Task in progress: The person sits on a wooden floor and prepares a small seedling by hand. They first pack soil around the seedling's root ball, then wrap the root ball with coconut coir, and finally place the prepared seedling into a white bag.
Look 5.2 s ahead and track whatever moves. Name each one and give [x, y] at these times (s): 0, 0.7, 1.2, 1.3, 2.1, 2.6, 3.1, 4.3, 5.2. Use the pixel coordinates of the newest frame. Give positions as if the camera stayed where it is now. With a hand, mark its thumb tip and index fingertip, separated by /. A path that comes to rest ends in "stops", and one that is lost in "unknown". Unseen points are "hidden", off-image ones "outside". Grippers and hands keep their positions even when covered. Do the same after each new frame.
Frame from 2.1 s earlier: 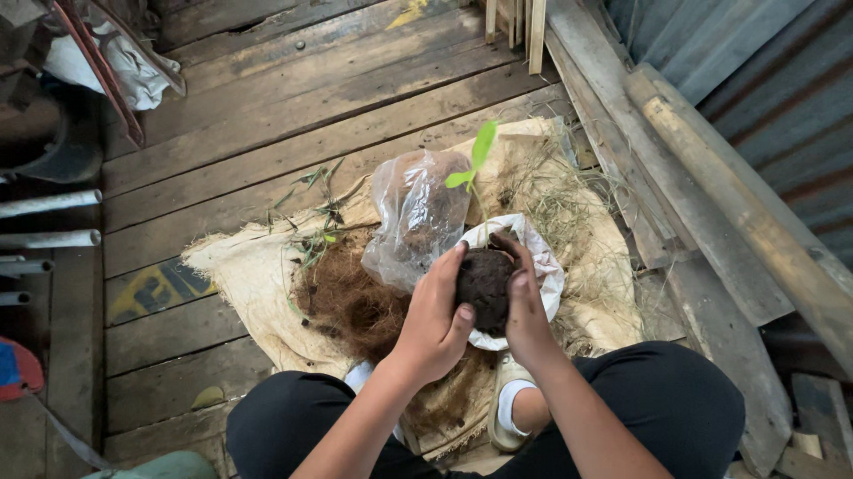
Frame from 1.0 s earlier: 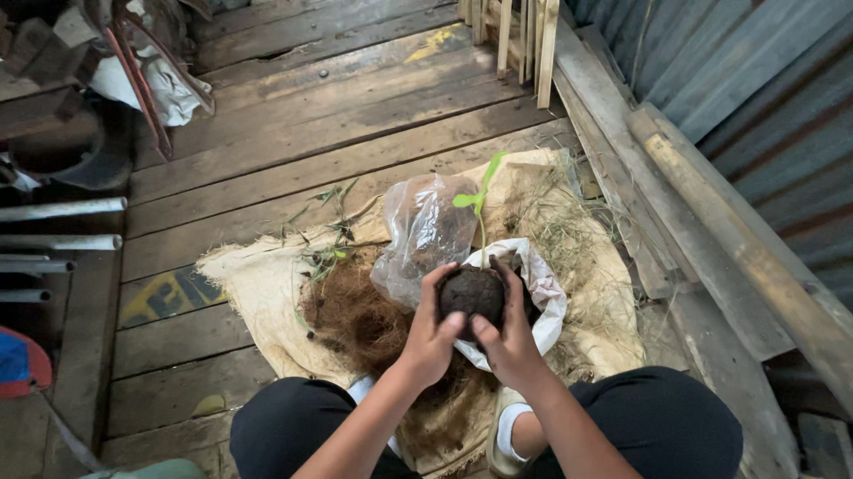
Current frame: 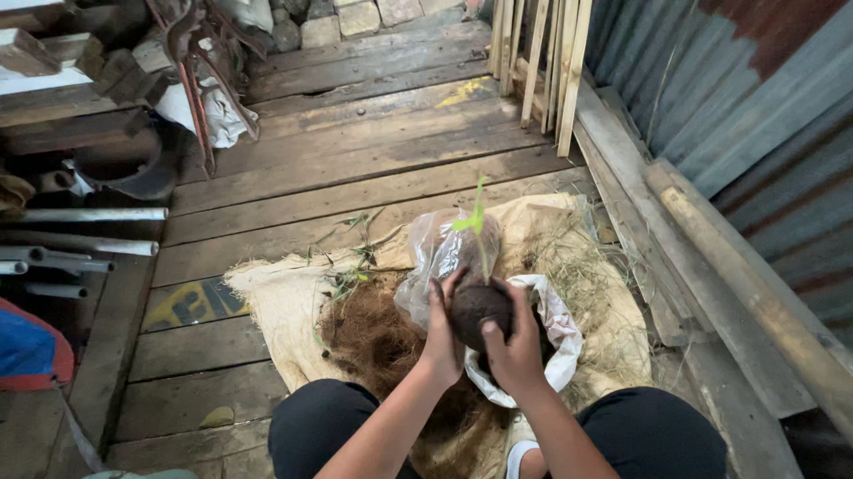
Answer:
seedling with soil root ball: [481, 313] [439, 300] [416, 302] [414, 301] [400, 312] [416, 313] [423, 324] [423, 345] [430, 359]
left hand: [429, 285]/[464, 272] [398, 278]/[438, 265] [374, 300]/[406, 276] [373, 300]/[405, 277] [355, 295]/[391, 283] [370, 295]/[410, 287] [363, 315]/[419, 296] [385, 307]/[422, 284] [405, 325]/[435, 294]
right hand: [483, 318]/[496, 281] [465, 293]/[455, 271] [432, 299]/[433, 274] [430, 298]/[431, 272] [395, 341]/[408, 287] [433, 312]/[440, 280] [419, 334]/[439, 296] [420, 371]/[440, 308] [424, 382]/[435, 326]

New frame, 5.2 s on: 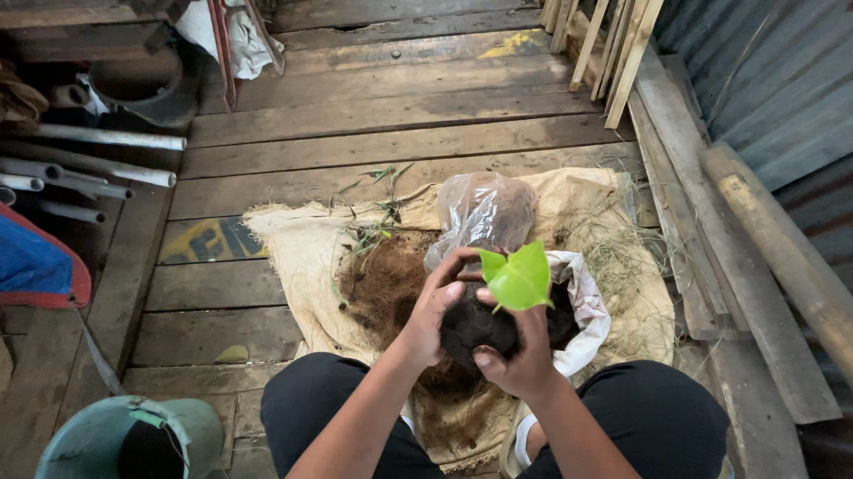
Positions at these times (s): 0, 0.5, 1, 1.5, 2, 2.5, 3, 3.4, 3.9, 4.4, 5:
seedling with soil root ball: [477, 327] [485, 309] [494, 289] [498, 289] [496, 282] [487, 284] [457, 296] [467, 299] [476, 291] [486, 291] [495, 298]
left hand: [456, 289]/[487, 260] [458, 274]/[484, 259] [511, 313]/[484, 243] [523, 328]/[486, 248] [525, 313]/[484, 247] [511, 308]/[475, 256] [445, 292]/[447, 259] [436, 281]/[452, 256] [460, 291]/[459, 256] [500, 321]/[461, 255] [490, 314]/[470, 254]
right hand: [471, 351]/[485, 293] [493, 325]/[511, 266] [540, 271]/[517, 245] [548, 271]/[527, 246] [558, 272]/[514, 248] [535, 273]/[502, 248] [468, 317]/[486, 258] [477, 312]/[486, 271] [504, 299]/[493, 264] [511, 294]/[501, 260] [505, 304]/[507, 271]

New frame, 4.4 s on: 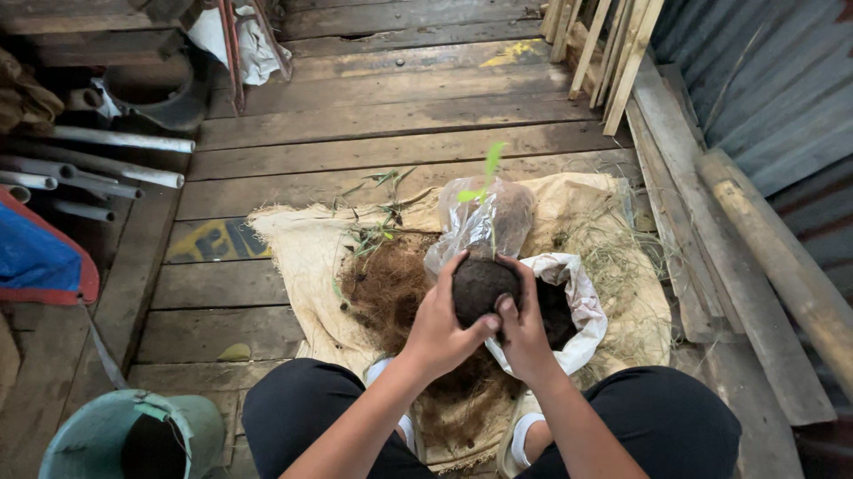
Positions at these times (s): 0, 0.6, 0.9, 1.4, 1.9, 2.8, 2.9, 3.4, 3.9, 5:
seedling with soil root ball: [485, 291] [494, 298] [488, 294] [500, 307] [487, 324] [542, 312] [539, 314] [528, 310] [531, 310] [529, 302]
left hand: [498, 320]/[461, 255] [488, 314]/[470, 254] [485, 305]/[468, 255] [442, 312]/[472, 274] [451, 274]/[496, 283] [531, 369]/[506, 277] [531, 370]/[516, 281] [525, 355]/[502, 289] [524, 353]/[507, 289] [513, 341]/[503, 290]
right hand: [510, 294]/[500, 260] [504, 304]/[506, 271] [522, 308]/[509, 262] [484, 340]/[517, 269] [481, 350]/[510, 277] [602, 304]/[545, 286] [599, 308]/[544, 288] [583, 295]/[529, 281] [579, 296]/[544, 279] [578, 312]/[532, 281]

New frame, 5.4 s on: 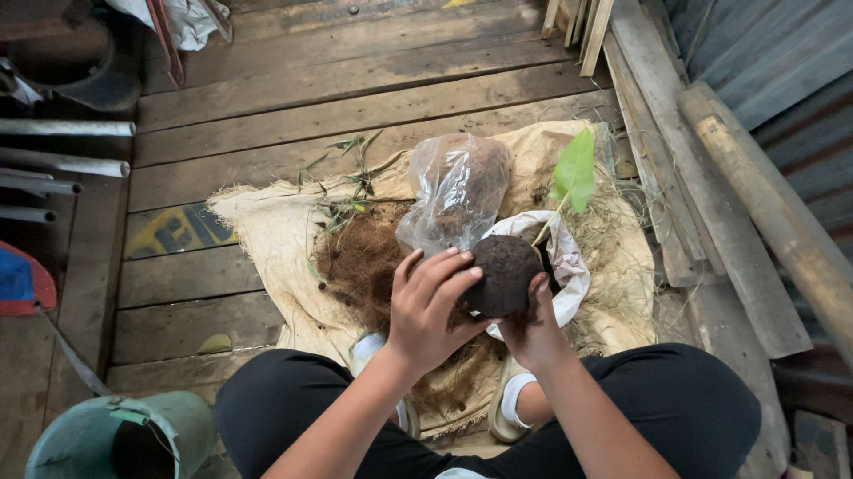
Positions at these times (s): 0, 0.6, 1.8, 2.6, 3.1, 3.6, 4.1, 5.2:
seedling with soil root ball: [504, 274] [495, 269] [543, 237] [523, 239] [505, 260] [500, 262] [502, 269] [502, 269]
left hand: [496, 316]/[478, 270] [486, 312]/[465, 273] [395, 239]/[424, 218] [358, 238]/[395, 218] [339, 235]/[372, 220] [333, 245]/[366, 231] [289, 256]/[325, 236] [381, 313]/[340, 253]
right hand: [549, 274]/[500, 254] [546, 271]/[504, 245] [556, 242]/[559, 216] [507, 252]/[545, 221] [491, 275]/[517, 250] [487, 284]/[507, 256] [471, 306]/[474, 293] [424, 329]/[401, 311]

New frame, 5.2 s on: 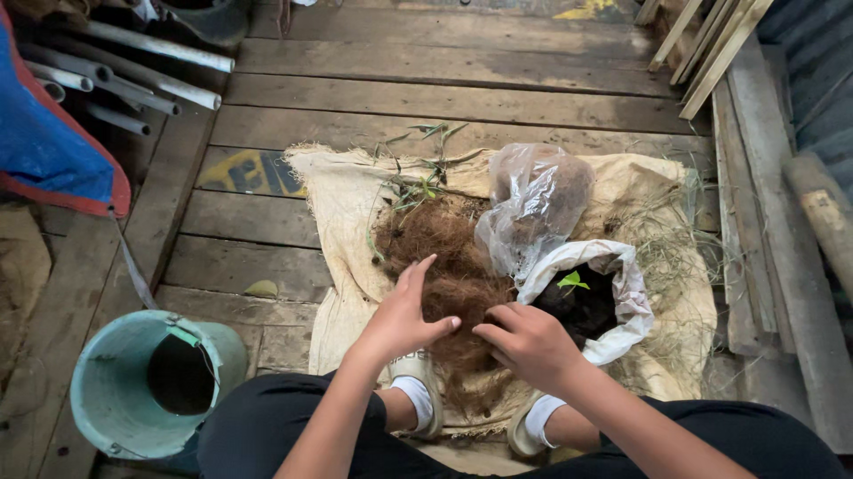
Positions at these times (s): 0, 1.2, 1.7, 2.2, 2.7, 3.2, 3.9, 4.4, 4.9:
clump of brown coconut coir: [461, 317] [483, 299] [487, 312] [489, 310] [483, 313] [485, 305] [478, 297] [482, 309] [489, 297]
left hand: [457, 323]/[429, 252] [478, 306]/[452, 254] [485, 324]/[485, 296] [494, 328]/[459, 261] [479, 320]/[491, 291] [493, 323]/[461, 259] [463, 317]/[472, 268] [466, 324]/[492, 281] [491, 322]/[476, 268]
right hand: [495, 350]/[479, 326] [512, 312]/[527, 273] [504, 319]/[517, 280] [519, 312]/[523, 287] [509, 327]/[517, 279] [519, 308]/[526, 278] [507, 313]/[528, 266] [505, 325]/[522, 272] [523, 301]/[533, 271]

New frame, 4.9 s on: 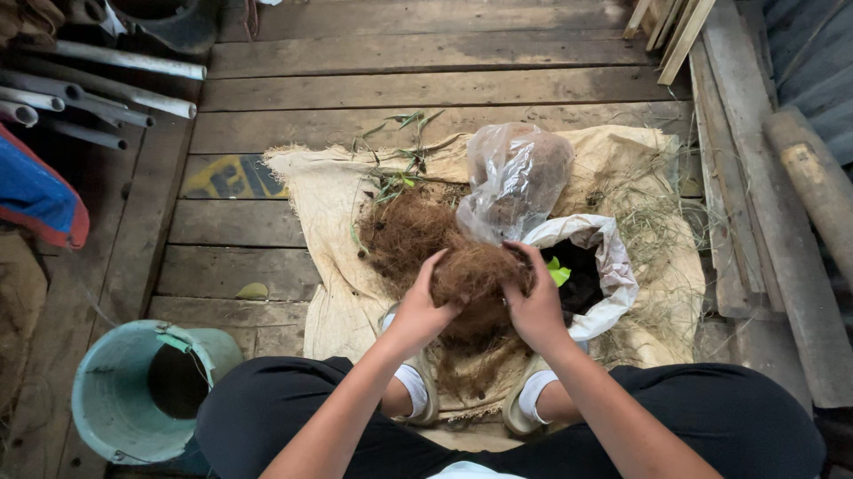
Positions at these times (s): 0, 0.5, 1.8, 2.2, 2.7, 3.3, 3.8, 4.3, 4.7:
left hand: [467, 300]/[449, 249] [457, 289]/[451, 252] [473, 311]/[462, 259] [481, 302]/[438, 244] [452, 277]/[437, 243] [455, 267]/[428, 229] [477, 284]/[460, 261] [454, 281]/[450, 246] [463, 306]/[463, 285]
right hand: [497, 278]/[505, 247] [478, 300]/[507, 235] [498, 290]/[492, 258] [515, 264]/[534, 232] [500, 306]/[513, 237] [520, 271]/[517, 250] [507, 270]/[517, 245] [484, 295]/[510, 239] [489, 298]/[490, 250]

